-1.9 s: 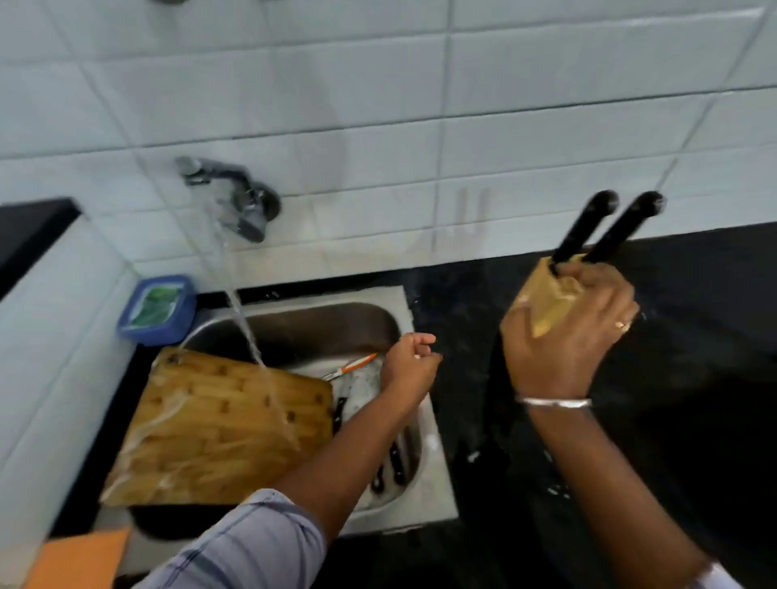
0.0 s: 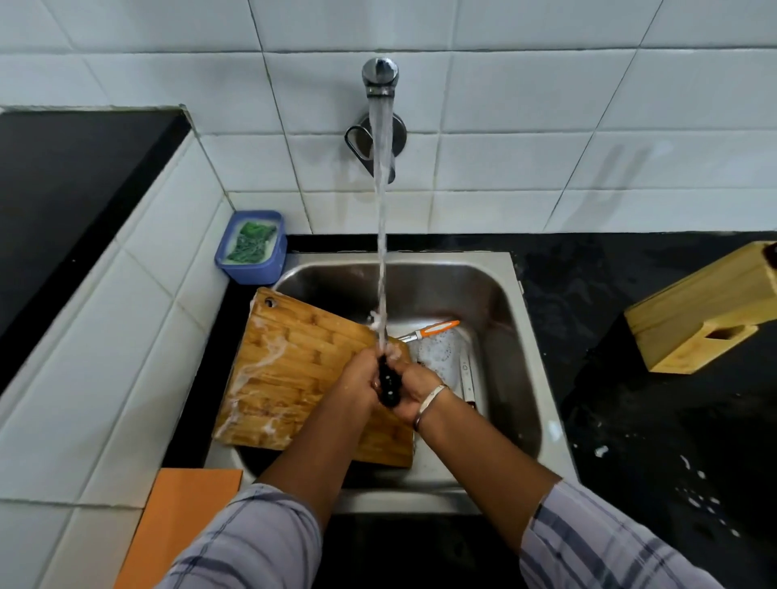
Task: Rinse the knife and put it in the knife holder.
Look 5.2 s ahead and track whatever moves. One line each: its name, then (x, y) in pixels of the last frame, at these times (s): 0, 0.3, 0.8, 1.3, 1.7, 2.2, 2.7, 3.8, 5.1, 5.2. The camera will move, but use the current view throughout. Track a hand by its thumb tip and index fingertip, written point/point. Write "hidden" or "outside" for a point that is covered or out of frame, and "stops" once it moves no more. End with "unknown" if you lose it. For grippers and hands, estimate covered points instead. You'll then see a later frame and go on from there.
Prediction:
large black-handled knife: (387, 368) (405, 392) (385, 355) (382, 355) (395, 385) (392, 360) (387, 352) (768, 297) outside outside
left hand: (388, 350)/(405, 357) (397, 356)/(398, 379) (385, 341)/(399, 350) (384, 337)/(395, 345) (396, 356)/(398, 371) (388, 342)/(396, 347) (389, 338)/(398, 349) (634, 327)/(633, 328) outside/(751, 247) outside/(750, 246)
right hand: (390, 358)/(379, 352) (404, 398)/(391, 398) (383, 344)/(372, 343) (377, 339)/(368, 336) (394, 387)/(379, 387) (388, 346)/(378, 348) (385, 342)/(380, 349) outside outside outside

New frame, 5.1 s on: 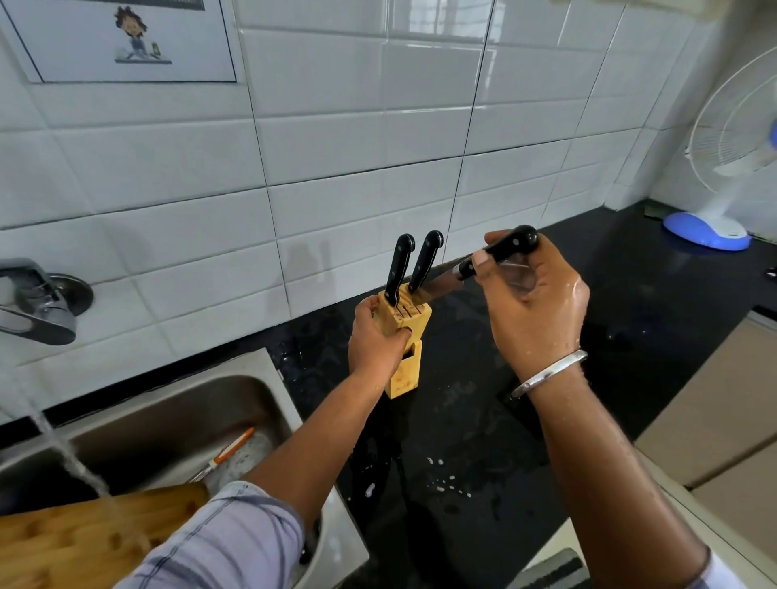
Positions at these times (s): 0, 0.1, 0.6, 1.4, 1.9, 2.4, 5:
large black-handled knife: (464, 270) (459, 272) (455, 279) (421, 257) (418, 274) stops
left hand: (408, 326)/(380, 296) (408, 325)/(379, 295) (408, 326)/(378, 296) (408, 328)/(378, 297) (348, 385)/(331, 369) (175, 577)/(184, 579) (164, 518)/(165, 531)
right hand: (484, 250)/(492, 234) (480, 249)/(489, 235) (473, 261)/(481, 246) (419, 242)/(436, 240) (379, 308)/(408, 290) (260, 537)/(270, 528) outside/(140, 586)

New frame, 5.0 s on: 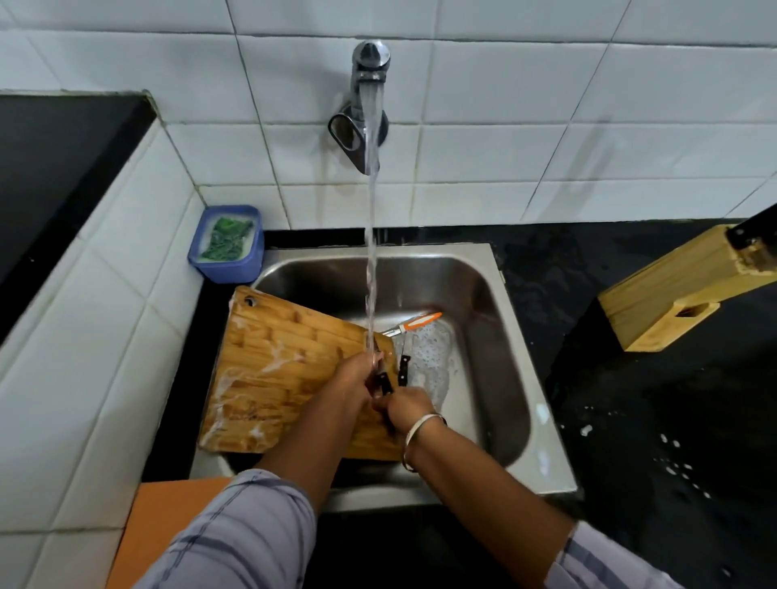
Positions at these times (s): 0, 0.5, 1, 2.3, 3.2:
medium black-handled knife: (384, 379) (367, 338) (375, 357) outside outside
left hand: (384, 355)/(388, 366) (369, 336)/(374, 343) (376, 343)/(393, 351) (748, 309)/(720, 251) (755, 294)/(739, 220)
right hand: (372, 404)/(370, 398) (368, 333)/(359, 334) (370, 346)/(360, 344) outside outside

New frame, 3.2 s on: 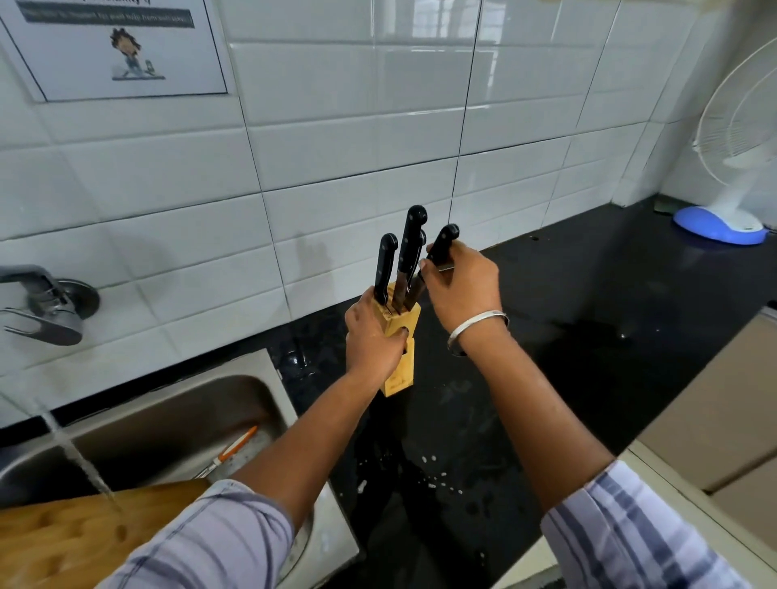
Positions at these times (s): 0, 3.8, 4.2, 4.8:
medium black-handled knife: (425, 270) hidden hidden (409, 288)
small black-handled knife: hidden (140, 518) (143, 516) (158, 523)
left hand: (404, 330)/(374, 286) (136, 510)/(163, 513) (147, 501)/(155, 514) (150, 503)/(185, 501)
right hand: (427, 250)/(431, 253) (124, 544)/(123, 538) (138, 537)/(121, 544) (142, 535)/(134, 548)

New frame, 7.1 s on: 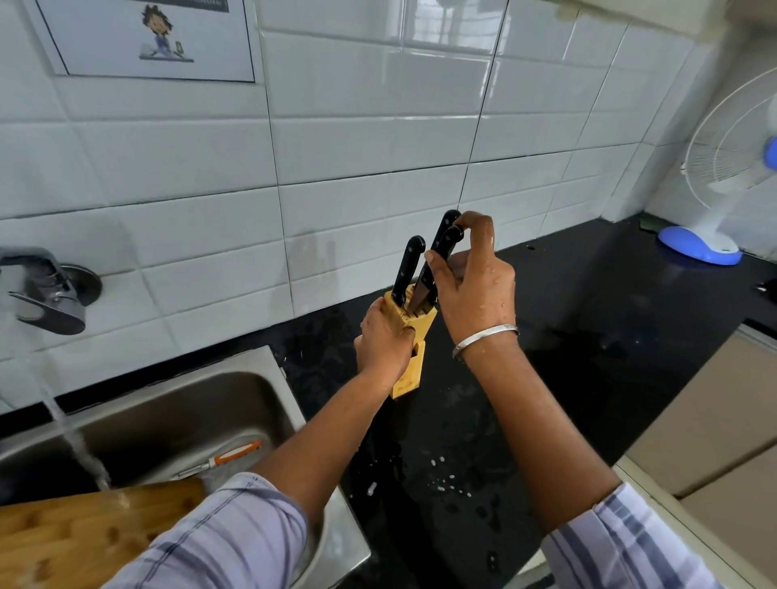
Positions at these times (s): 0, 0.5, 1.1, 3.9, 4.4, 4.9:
small black-handled knife: (431, 289) (430, 293) (414, 289) hidden hidden hidden
orange-handled peeler knife: (220, 460) (220, 460) (220, 460) (112, 511) (128, 549) (119, 545)
right hand: (434, 249)/(459, 222) (430, 251)/(445, 225) (413, 253)/(433, 230) (118, 511)/(102, 525) (142, 527)/(120, 531) (124, 526)/(117, 528)

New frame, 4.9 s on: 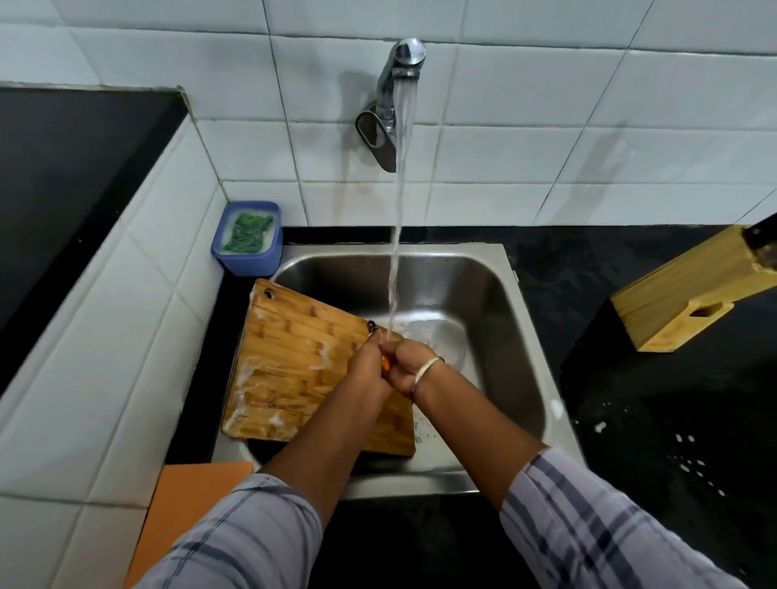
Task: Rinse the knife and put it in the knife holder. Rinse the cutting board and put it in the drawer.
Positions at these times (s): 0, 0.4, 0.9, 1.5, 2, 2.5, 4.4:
orange-handled peeler knife: (385, 359) (428, 370) (672, 368) outside outside outside hidden
wooden cutting board: (316, 369) (316, 369) (316, 369) (316, 369) (316, 369) (316, 369) (408, 355)
left hand: (384, 335)/(390, 348) (412, 362)/(428, 370) (582, 342)/(574, 338) outside outside (751, 364)/(749, 364) (367, 242)/(380, 251)
right hand: (382, 347)/(372, 345) (422, 395)/(415, 386) (629, 393)/(601, 360) outside outside outside (380, 261)/(377, 262)

